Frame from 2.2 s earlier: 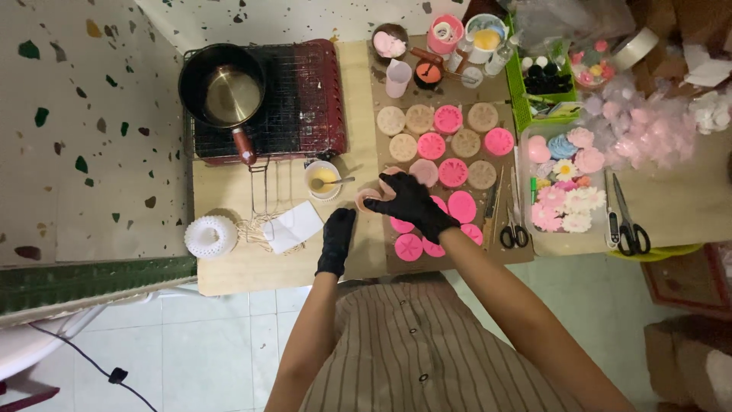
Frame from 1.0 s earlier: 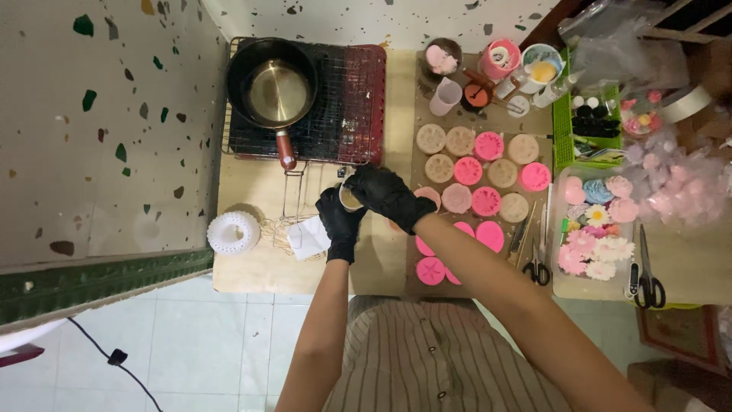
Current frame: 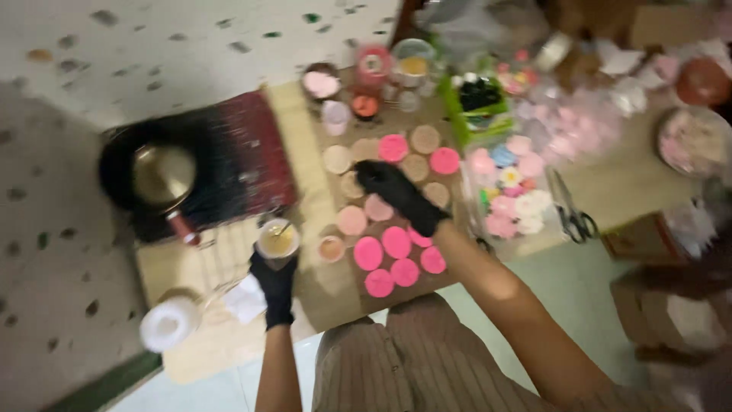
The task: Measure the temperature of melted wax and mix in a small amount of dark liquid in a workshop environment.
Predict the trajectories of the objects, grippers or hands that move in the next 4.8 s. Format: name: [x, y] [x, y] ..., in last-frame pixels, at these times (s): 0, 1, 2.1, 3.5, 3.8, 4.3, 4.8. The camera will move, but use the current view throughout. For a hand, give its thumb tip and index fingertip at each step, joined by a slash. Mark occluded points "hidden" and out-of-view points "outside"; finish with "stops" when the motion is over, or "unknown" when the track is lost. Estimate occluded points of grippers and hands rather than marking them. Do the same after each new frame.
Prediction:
white digital probe thermometer: [566, 223] hidden [308, 177] [291, 193] stops
left hand: [296, 254]/[260, 244] [304, 284]/[295, 275] [270, 336]/[278, 322] [317, 264]/[295, 240] [325, 255]/[301, 229] [329, 254]/[311, 232] [329, 251]/[312, 233]
right hand: [367, 185]/[370, 174] [600, 203]/[604, 194] [313, 183]/[306, 167] [328, 241]/[324, 235] [322, 240]/[330, 240] [323, 250]/[326, 247] [323, 244]/[323, 240]

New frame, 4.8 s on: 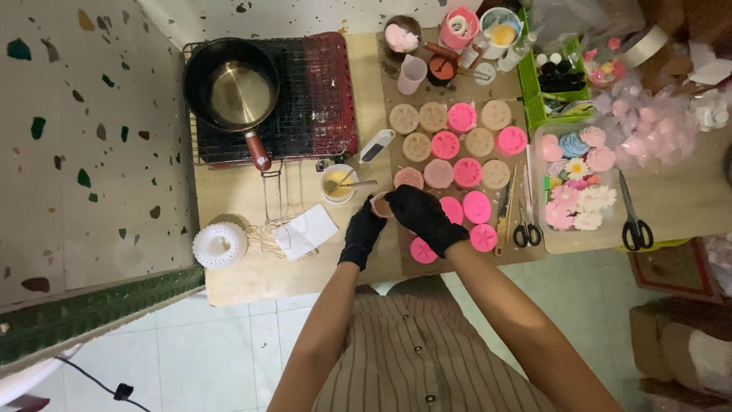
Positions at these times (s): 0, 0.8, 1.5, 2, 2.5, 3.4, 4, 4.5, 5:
small round white dye container: [484, 74] [484, 74] [484, 74] [484, 74] [484, 74] [484, 74] [510, 83] [566, 147] [574, 176]
left hand: [386, 214]/[372, 193] [384, 214]/[374, 197] [376, 247]/[360, 231] [369, 251]/[362, 239] [355, 264]/[356, 263] [364, 319]/[357, 318] [392, 278]/[392, 274] [547, 155]/[546, 145] [552, 177]/[552, 164]
right hand: [392, 203]/[391, 201] [391, 202]/[392, 201] [395, 208]/[392, 189] [486, 185]/[481, 174] [601, 82]/[596, 82] [490, 94]/[499, 71] [499, 96]/[507, 81] [572, 175]/[562, 125] [597, 176]/[604, 164]

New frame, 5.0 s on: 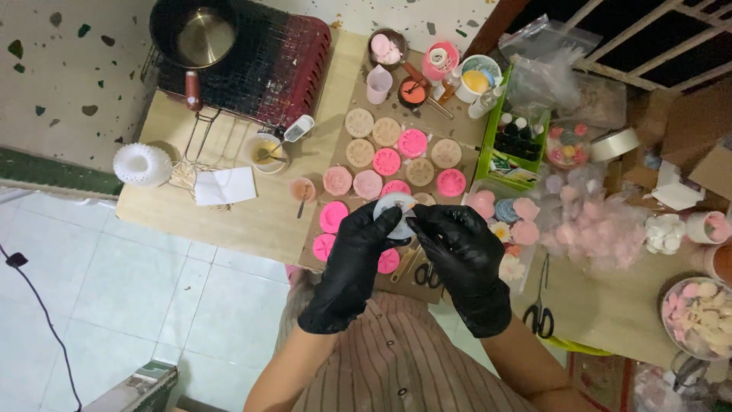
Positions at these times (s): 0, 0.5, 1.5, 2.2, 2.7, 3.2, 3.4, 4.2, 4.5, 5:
small round white dye container: [395, 215] [356, 223] [310, 273] [290, 256] [280, 245] [259, 235] [253, 233] [229, 243] [229, 243] [322, 229]
left hand: [392, 213]/[405, 203] [352, 222]/[368, 216] [316, 268]/[325, 266] [295, 259]/[296, 251] [281, 246]/[280, 240] [253, 233]/[265, 225] [245, 231]/[259, 222] [222, 242]/[233, 236] [222, 241]/[232, 235] [308, 231]/[325, 220]
right hand: [419, 225]/[417, 212] [383, 237]/[387, 216] [334, 269]/[331, 268] [303, 258]/[309, 254] [301, 244]/[304, 247] [302, 233]/[295, 216] [295, 235]/[290, 215] [332, 181]/[336, 179] [326, 182]/[334, 180] [330, 236]/[325, 230]

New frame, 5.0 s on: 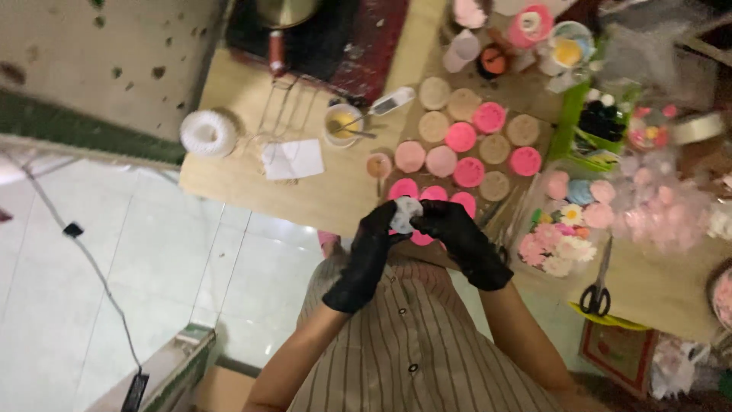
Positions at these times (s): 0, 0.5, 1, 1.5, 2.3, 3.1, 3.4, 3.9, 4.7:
small round white dye container: [405, 214] [534, 121] [529, 110] stops
white paper tissue: [292, 159] [292, 159] [292, 159] [292, 159] [292, 220] [295, 194] [300, 209] [313, 181] [333, 173]
left hand: [388, 215]/[400, 203] [406, 203]/[428, 195] [373, 204]/[401, 192] [297, 214]/[303, 205] [278, 210]/[292, 202] [266, 179]/[273, 187] [287, 205]/[285, 200] [286, 186]/[287, 172] [305, 200]/[315, 191]
right hand: [419, 223]/[410, 216] [539, 113]/[529, 126] [573, 106]/[540, 93] [524, 160]/[502, 164] [290, 222]/[279, 195] [330, 195]/[329, 182] [380, 219]/[384, 188] [387, 188]/[388, 187] [383, 183]/[387, 186]

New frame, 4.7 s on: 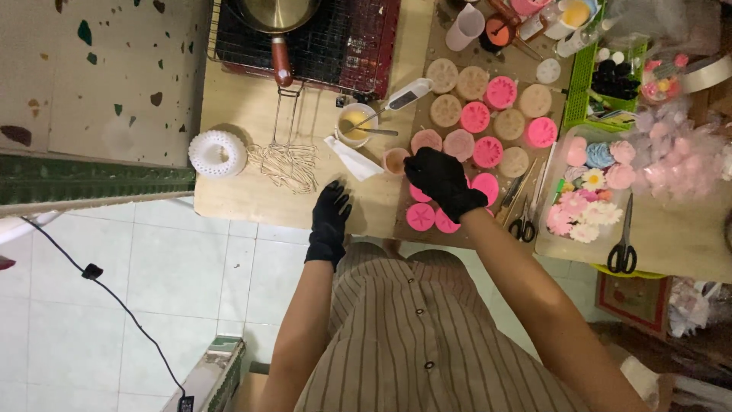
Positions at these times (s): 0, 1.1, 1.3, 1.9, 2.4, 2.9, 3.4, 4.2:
white paper tissue: [353, 159] [353, 159] [353, 159] [342, 158] [327, 154] stops
left hand: [328, 191]/[335, 181] [350, 189]/[344, 180] [351, 195]/[347, 177] [349, 183]/[350, 178] [313, 200]/[313, 177] [329, 214]/[329, 199] [312, 227]/[311, 212] [310, 232]/[310, 217]
right hand: [409, 165]/[413, 167] [409, 165]/[415, 169] [406, 165]/[412, 169] [398, 161]/[410, 164] [396, 160]/[408, 168] [421, 161]/[410, 150] [409, 166]/[399, 153] [414, 168]/[405, 156]

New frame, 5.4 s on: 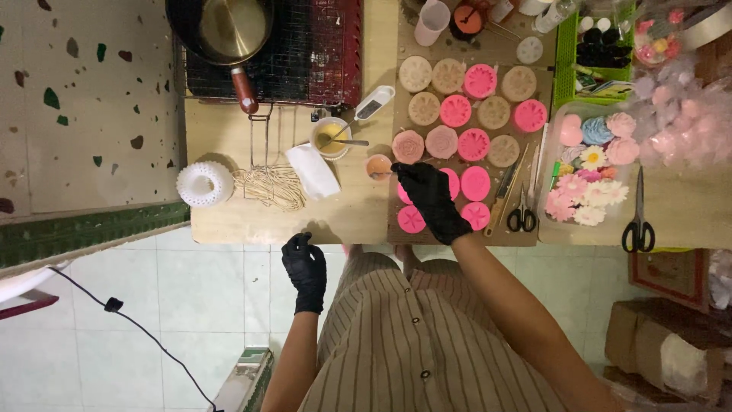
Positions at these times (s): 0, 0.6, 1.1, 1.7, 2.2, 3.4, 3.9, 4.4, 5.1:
small plastic beaker of peach wax: [379, 168] [379, 168] [379, 168] [379, 168] [379, 168] [379, 168] [379, 168] [383, 170] [409, 162]
thin metal stirrer: [383, 173] [383, 173] [388, 166] [384, 169] [381, 170] [382, 171] [379, 165] [387, 160] [431, 146]
left hand: [310, 248]/[309, 234] [309, 251]/[307, 237] [309, 251]/[307, 237] [308, 251]/[306, 237] [309, 252]/[307, 238] [307, 253]/[305, 240] [310, 239]/[306, 228] [403, 181]/[369, 154] [427, 165]/[409, 143]
right hand: [403, 178]/[393, 168] [403, 176]/[396, 168] [404, 175]/[394, 164] [398, 175]/[391, 167] [399, 175]/[392, 165] [386, 169]/[392, 171] [385, 169]/[389, 169] [401, 169]/[393, 161] [460, 171]/[451, 151]

